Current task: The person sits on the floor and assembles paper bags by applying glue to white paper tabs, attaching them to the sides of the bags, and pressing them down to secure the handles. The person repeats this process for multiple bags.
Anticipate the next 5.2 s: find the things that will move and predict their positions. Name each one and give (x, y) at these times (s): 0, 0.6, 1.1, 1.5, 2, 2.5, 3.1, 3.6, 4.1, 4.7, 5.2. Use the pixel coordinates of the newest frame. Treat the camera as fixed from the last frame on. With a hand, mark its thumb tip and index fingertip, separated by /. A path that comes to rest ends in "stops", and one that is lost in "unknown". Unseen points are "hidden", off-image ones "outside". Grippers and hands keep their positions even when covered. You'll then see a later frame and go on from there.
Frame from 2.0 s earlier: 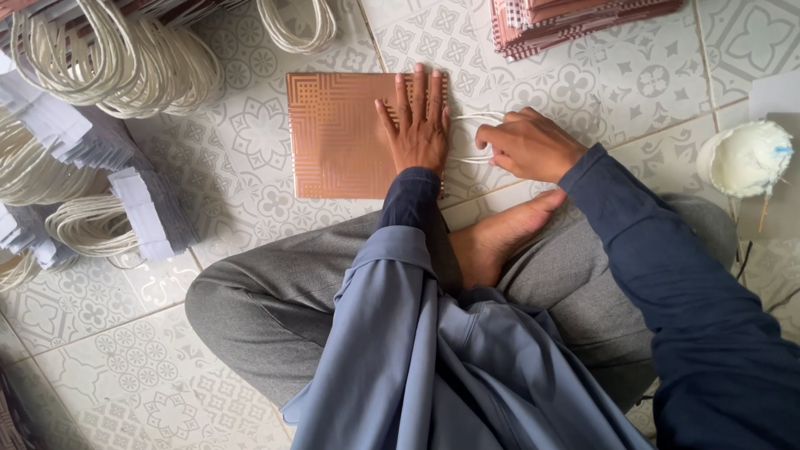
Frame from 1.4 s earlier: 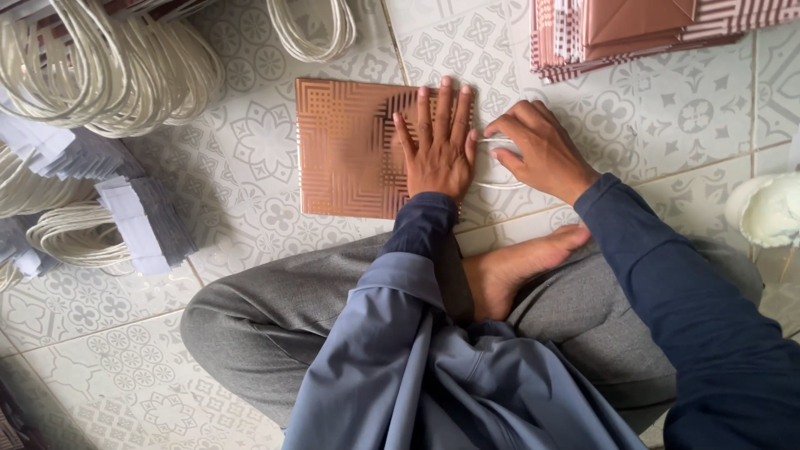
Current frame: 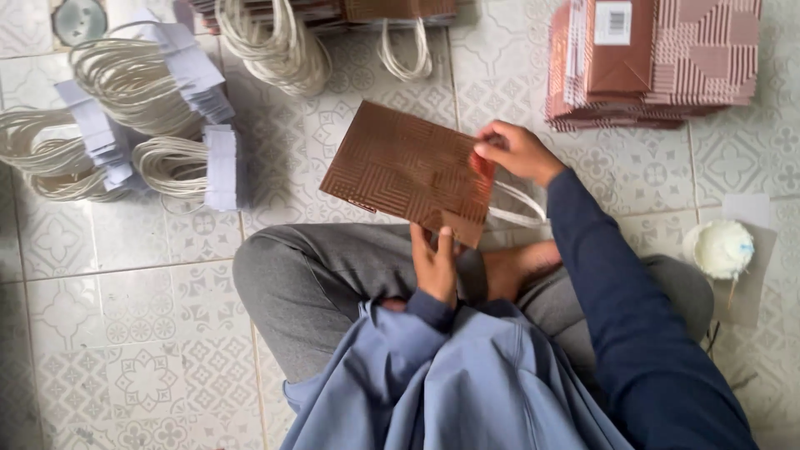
copper paper bag with white handles: (408, 171) outside outside stops
pink patterned paper bag with barcode: (672, 48) (672, 48) (672, 48) (672, 48) (674, 78) (713, 81) (592, 74) (423, 150) (412, 147) (419, 153) (419, 153)
left hand: (446, 221)/(416, 200) (355, 6)/(357, 11) (360, 13)/(357, 15) (538, 58)/(521, 23) (584, 98)/(579, 57) (641, 82)/(637, 49) (483, 137)/(467, 106) (368, 195)/(354, 171) (219, 186)/(196, 176) (153, 191)/(144, 191) (160, 183)/(137, 180)
right hand: (478, 147)/(477, 134) outside outside (706, 60)/(735, 30) (717, 79)/(755, 57) (765, 87)/(794, 75) (690, 99)/(729, 80) (479, 205)/(478, 171) (415, 215)/(403, 187) (226, 191)/(236, 157) (218, 188)/(233, 156)

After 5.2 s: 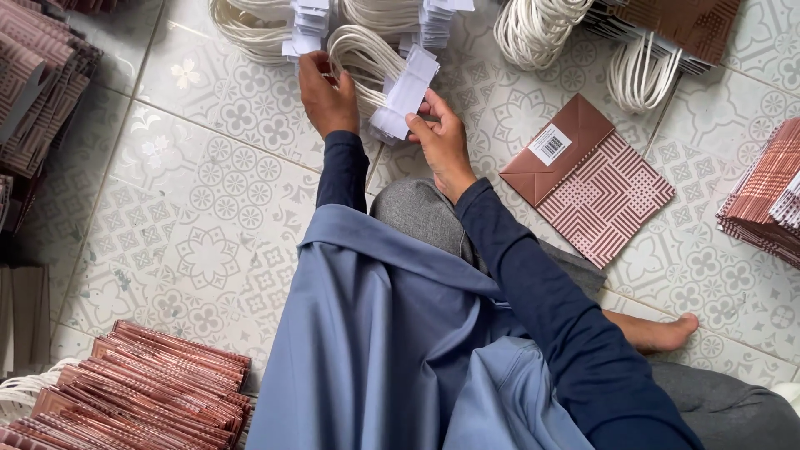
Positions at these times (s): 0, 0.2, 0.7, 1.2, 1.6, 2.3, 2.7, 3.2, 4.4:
white cord handle with paper tab: (390, 85) (388, 77) (427, 85) (718, 265) (736, 279) (774, 317) (752, 305) (724, 290) (701, 287)
white cord handle with paper tab: hidden hidden (435, 77) (732, 259) (752, 276) (770, 317) (771, 294) (771, 283) (771, 283)
thin glue stick with blue tip: outside outside outside outside outside outside outside outside (770, 313)
left hand: (341, 74)/(327, 60) (339, 75)/(326, 55) (361, 74)/(353, 64) (668, 233)/(668, 226) (694, 250)/(697, 229) (732, 280)/(736, 274) (733, 268)/(750, 273) (694, 305)/(742, 282) (682, 304)/(714, 275)
right hand: (410, 115)/(428, 88) (416, 112)/(429, 78) (453, 122)/(477, 89) (729, 300)/(758, 280) (758, 315)/(775, 295) outside outside outside outside

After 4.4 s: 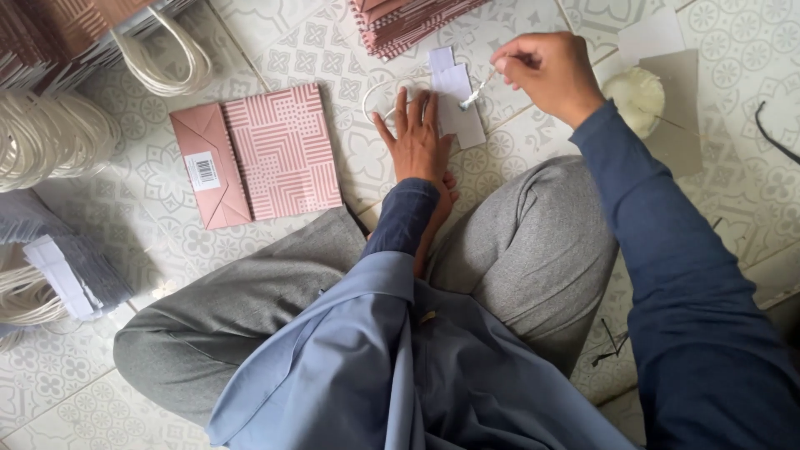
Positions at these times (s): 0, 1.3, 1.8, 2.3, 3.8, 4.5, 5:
white cord handle with paper tab: (440, 112) (437, 113) (435, 112) (433, 112) (528, 79) (508, 74) (508, 74)
white cord handle with paper tab: (428, 80) (428, 80) (428, 80) (428, 80) (428, 80) (414, 110) (404, 115)
thin glue stick with blue tip: (485, 82) (473, 98) (483, 103) (476, 129) (655, 123) (520, 84) (428, 62)
left hand: (448, 138)/(433, 94) (450, 140)/(434, 95) (451, 137)/(436, 94) (451, 137)/(435, 93) (495, 86)/(527, 61) (415, 140)/(418, 117) (408, 139)/(394, 95)
right hand: (503, 59)/(497, 61) (484, 105)/(471, 113) (497, 77)/(489, 82) (499, 137)/(482, 140) (682, 122)/(670, 119) (565, 64)/(561, 59) (444, 44)/(434, 51)

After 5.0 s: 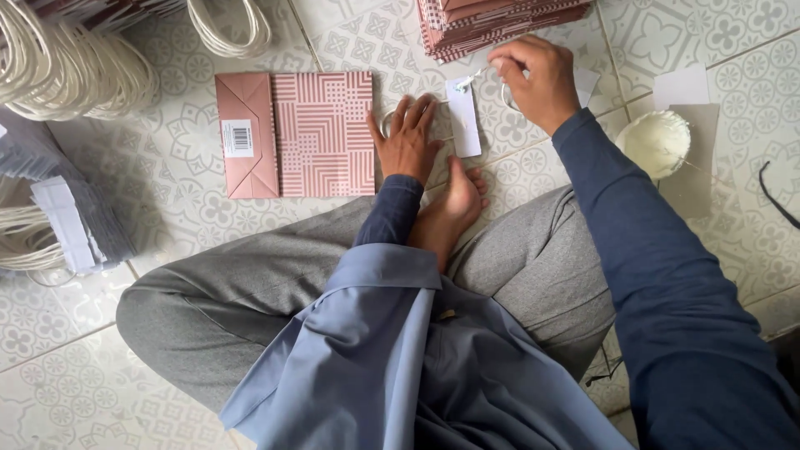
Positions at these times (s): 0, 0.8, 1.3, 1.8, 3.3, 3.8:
thin glue stick with blue tip: (481, 74) (478, 76) (483, 118) (489, 145) (684, 170) (666, 173)
right hand: (501, 59)/(490, 64) (503, 68)/(493, 62) (513, 133)/(503, 128) (525, 146)/(513, 146) (713, 194)/(700, 185) (706, 185)/(709, 182)

